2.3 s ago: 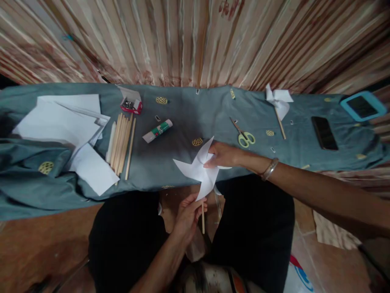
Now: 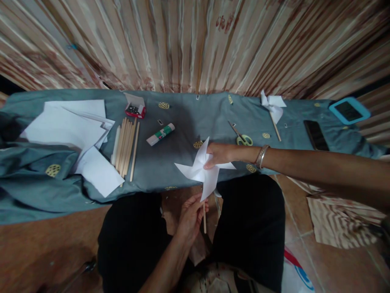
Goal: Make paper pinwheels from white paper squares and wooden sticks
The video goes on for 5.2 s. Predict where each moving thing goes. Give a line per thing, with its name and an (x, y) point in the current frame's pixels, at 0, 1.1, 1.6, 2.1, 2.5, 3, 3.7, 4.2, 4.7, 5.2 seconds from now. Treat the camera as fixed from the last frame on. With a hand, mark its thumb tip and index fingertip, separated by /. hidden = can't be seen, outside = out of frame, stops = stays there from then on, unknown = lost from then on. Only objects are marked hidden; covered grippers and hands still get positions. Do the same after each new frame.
left hand: (210, 199)/(205, 195) (213, 196)/(211, 200) (212, 195)/(212, 203) (210, 195)/(210, 203) (204, 193)/(203, 205) (211, 193)/(217, 197) (211, 200)/(208, 202) (201, 200)/(204, 205) (196, 199)/(201, 205) (201, 202)/(205, 203)

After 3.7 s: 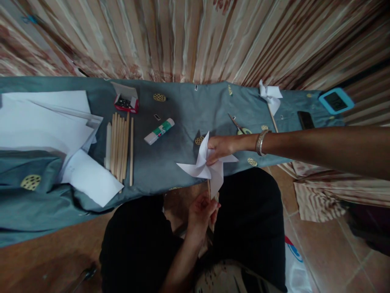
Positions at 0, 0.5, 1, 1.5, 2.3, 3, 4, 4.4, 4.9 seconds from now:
left hand: (220, 198)/(215, 200) (211, 200)/(212, 203) (206, 199)/(209, 204) (212, 202)/(213, 202) (219, 195)/(216, 194) (216, 189)/(215, 193) (211, 185)/(213, 192) (210, 185)/(213, 194) (210, 186)/(214, 196)
right hand: (208, 165)/(204, 164) (208, 165)/(205, 165) (207, 166)/(204, 166) (208, 168)/(210, 162) (216, 150)/(212, 141) (217, 160)/(213, 157) stops

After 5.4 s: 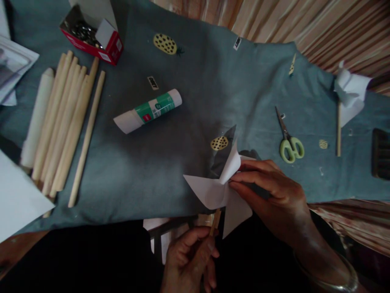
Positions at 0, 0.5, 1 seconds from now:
white paper pinwheel on a wooden stick: (226, 182) (228, 174) (232, 171)
right hand: (234, 182)/(229, 182) (234, 174)/(236, 161) (235, 169)/(258, 121)

